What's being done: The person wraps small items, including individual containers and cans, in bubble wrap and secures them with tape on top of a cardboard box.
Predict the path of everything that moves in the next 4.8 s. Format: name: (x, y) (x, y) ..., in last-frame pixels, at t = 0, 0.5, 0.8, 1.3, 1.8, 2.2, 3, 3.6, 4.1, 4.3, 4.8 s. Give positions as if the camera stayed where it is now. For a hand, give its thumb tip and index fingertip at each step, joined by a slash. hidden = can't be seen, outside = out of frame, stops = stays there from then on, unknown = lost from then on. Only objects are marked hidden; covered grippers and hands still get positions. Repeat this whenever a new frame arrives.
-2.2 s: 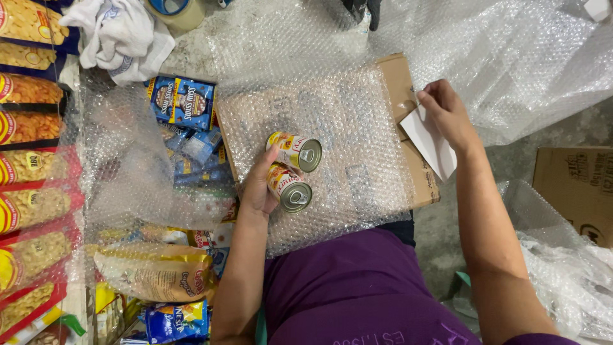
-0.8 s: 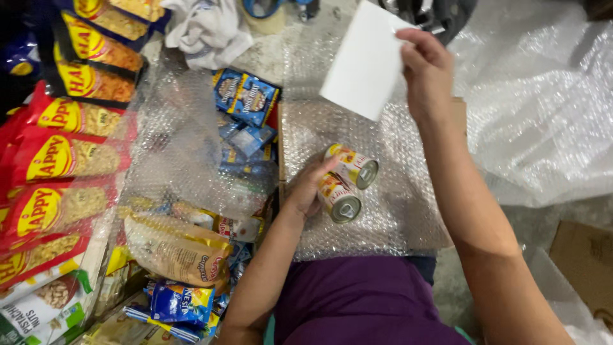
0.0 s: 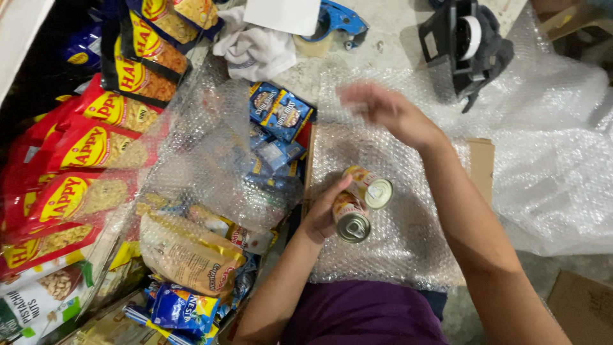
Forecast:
yellow and white can: (368, 186) (430, 190) (431, 193) (425, 199) (423, 211) (426, 215) (426, 202) (420, 199) (424, 192) (423, 194) (420, 225)
yellow and white can: (350, 217) (387, 230) (378, 190) (382, 195) (373, 206) (379, 210) (376, 197) (370, 197) (374, 192) (374, 191) (386, 229)
blue can: hidden hidden hidden hidden hidden hidden outside outside outside outside (391, 186)
dark blue and orange can: hidden hidden hidden hidden hidden hidden outside outside outside outside (421, 194)
left hand: (347, 175)/(368, 177) (366, 179)/(378, 175) (352, 151)/(352, 140) (379, 206)/(388, 171) (366, 221)/(359, 182) (372, 228)/(370, 190) (408, 225)/(409, 189) (407, 225)/(401, 193) (408, 221)/(408, 187) (409, 219)/(405, 186) (401, 207)/(391, 153)
right hand: (366, 120)/(346, 90) (433, 197)/(428, 161) (408, 206)/(407, 172) (399, 208)/(395, 172) (403, 223)/(397, 190) (404, 226)/(399, 195) outside outside outside outside (410, 214)/(402, 168)

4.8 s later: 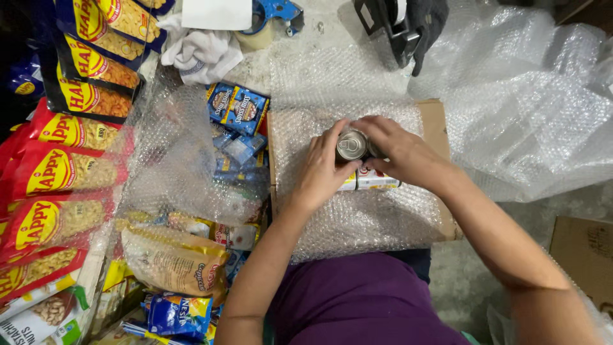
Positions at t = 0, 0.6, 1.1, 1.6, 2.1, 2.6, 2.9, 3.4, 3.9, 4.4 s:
yellow and white can: (377, 178) (377, 178) (381, 177) (379, 179) (378, 168) (383, 201) (383, 213) (383, 194) (379, 195) hidden
yellow and white can: (343, 181) (343, 181) (339, 181) (339, 183) (334, 169) (338, 203) (344, 220) (333, 198) (336, 198) hidden
blue can: (351, 147) (325, 150) (336, 155) (335, 156) (330, 143) (334, 177) (341, 192) hidden hidden hidden
dark blue and orange can: (375, 147) (378, 144) (376, 150) (374, 153) (370, 141) (376, 175) (375, 190) (370, 153) hidden hidden
bubble wrap sheet: (350, 153) (350, 153) (350, 153) (350, 153) (346, 146) (354, 177) (347, 164) (351, 159) (351, 158) (346, 150)
left hand: (364, 166)/(342, 114) (320, 160)/(314, 141) (318, 153)/(319, 128) (318, 162)/(309, 134) (330, 247)/(354, 229) (352, 269)/(356, 265) (356, 232)/(342, 221) (342, 166)/(334, 166) (344, 168)/(336, 167) (360, 208)/(354, 156)
right hand: (371, 169)/(353, 125) (375, 164)/(363, 129) (404, 143)/(383, 125) (364, 163)/(356, 134) (358, 141)/(346, 124) (361, 180)/(347, 165) (373, 183)/(354, 174) (381, 183)/(373, 161) (356, 177)/(347, 162) (357, 185)/(349, 166)

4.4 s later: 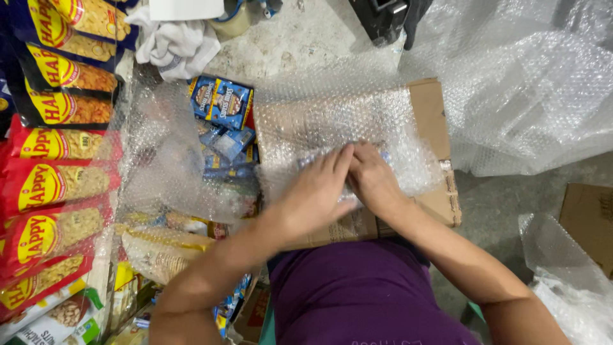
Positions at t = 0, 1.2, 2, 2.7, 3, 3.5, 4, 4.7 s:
white paper slip: (187, 9) (187, 9) (187, 9) (187, 9) (187, 9) (187, 9) (187, 9) (211, 20)
bubble wrap sheet: (343, 139) (343, 124) (348, 155) (356, 156) (345, 164) (355, 164) (354, 162) (360, 157)
blue handheld tape dispenser: (241, 14) (241, 14) (241, 14) (241, 14) outside (284, 27) (310, 25) (320, 23)
left hand: (352, 201)/(344, 148) (322, 108)/(319, 105) (326, 132)/(333, 106) (343, 203)/(345, 151) (349, 203)/(348, 154) (350, 203)/(349, 156) stops
right hand: (351, 177)/(342, 158) (338, 108)/(342, 102) (344, 145)/(353, 108) (372, 134)/(368, 126) (274, 42)/(269, 25) (319, 45)/(306, 42) (301, 59)/(315, 51) (274, 38)/(259, 24)

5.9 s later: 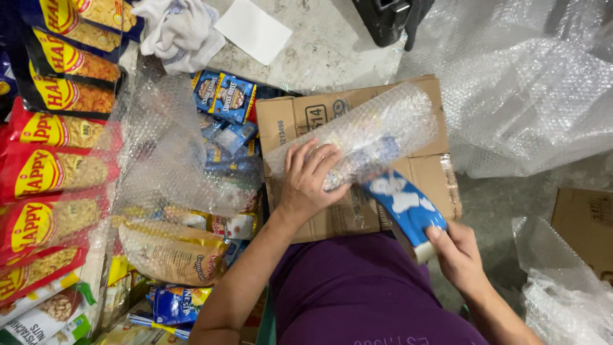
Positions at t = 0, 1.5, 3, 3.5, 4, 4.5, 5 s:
bubble wrap sheet: (354, 139) (341, 139) (337, 167) (335, 159) (350, 157) (328, 171) (345, 140)
blue handheld tape dispenser: (404, 211) (419, 173) (419, 173) (419, 173) (413, 163) (416, 208) (398, 219)
left hand: (345, 184)/(337, 155) (327, 188)/(292, 139) (325, 169)/(336, 140) (328, 170)/(331, 133) (341, 180)/(345, 164) (354, 190)/(325, 158) (327, 136)/(350, 111)
right hand: (429, 227)/(417, 232) (362, 175)/(382, 139) (357, 159)/(345, 127) (342, 160)/(345, 133) (380, 193)/(400, 180) (468, 238)/(429, 220) (420, 250)/(407, 249)

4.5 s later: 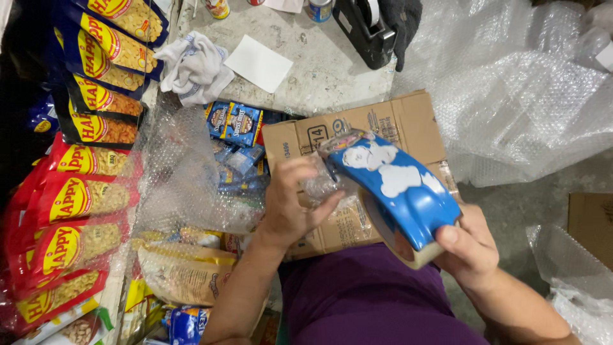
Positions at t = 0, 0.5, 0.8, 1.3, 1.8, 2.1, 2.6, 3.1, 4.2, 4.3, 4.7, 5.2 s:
bubble wrap sheet: (324, 175) (338, 148) (346, 155) (333, 151) (268, 172) (303, 160) (327, 157) (363, 175) (345, 143) (341, 142) (322, 161) (333, 153)
blue handheld tape dispenser: (397, 196) (390, 216) (395, 231) (352, 61) (344, 72) stops
left hand: (349, 192)/(319, 162) (322, 145)/(340, 121) (324, 170)/(341, 140) (340, 174)/(313, 128) (227, 189)/(195, 183) (247, 211)/(196, 184) (325, 185)/(290, 143) (299, 169)/(283, 143) (355, 164)/(338, 149) (349, 165)/(329, 133) (313, 148)/(322, 133) (326, 145)/(333, 131)
right hand: (456, 229)/(422, 218) (419, 251)/(408, 253) (400, 245)/(412, 252) (340, 101)/(351, 88) (340, 201)/(327, 170) (350, 173)/(353, 143) (350, 200)/(366, 126) (348, 195)/(355, 152) (364, 154)/(376, 99) (356, 151)/(355, 113) (336, 152)/(336, 140) (343, 151)/(339, 119)

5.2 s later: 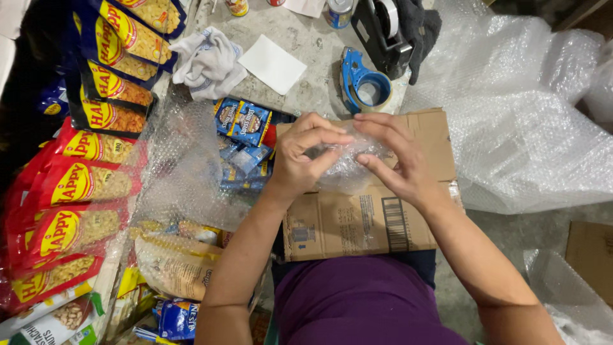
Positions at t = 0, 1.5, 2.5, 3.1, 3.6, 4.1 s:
bubble wrap sheet: (348, 160) (373, 144) (385, 153) (357, 167) (336, 169) (339, 153)
blue handheld tape dispenser: (365, 85) (489, 207) (454, 229) (417, 194) (356, 79) (356, 70)
left hand: (341, 151)/(350, 138) (372, 160)/(366, 162) (367, 170)/(381, 147) (332, 186)/(330, 155) (310, 185)/(315, 154) (337, 197)/(324, 134)
right hand: (358, 159)/(356, 126) (571, 239)/(524, 235) (519, 283)/(490, 248) (406, 214)/(424, 219) (343, 110)/(349, 97) (372, 122)/(353, 118)

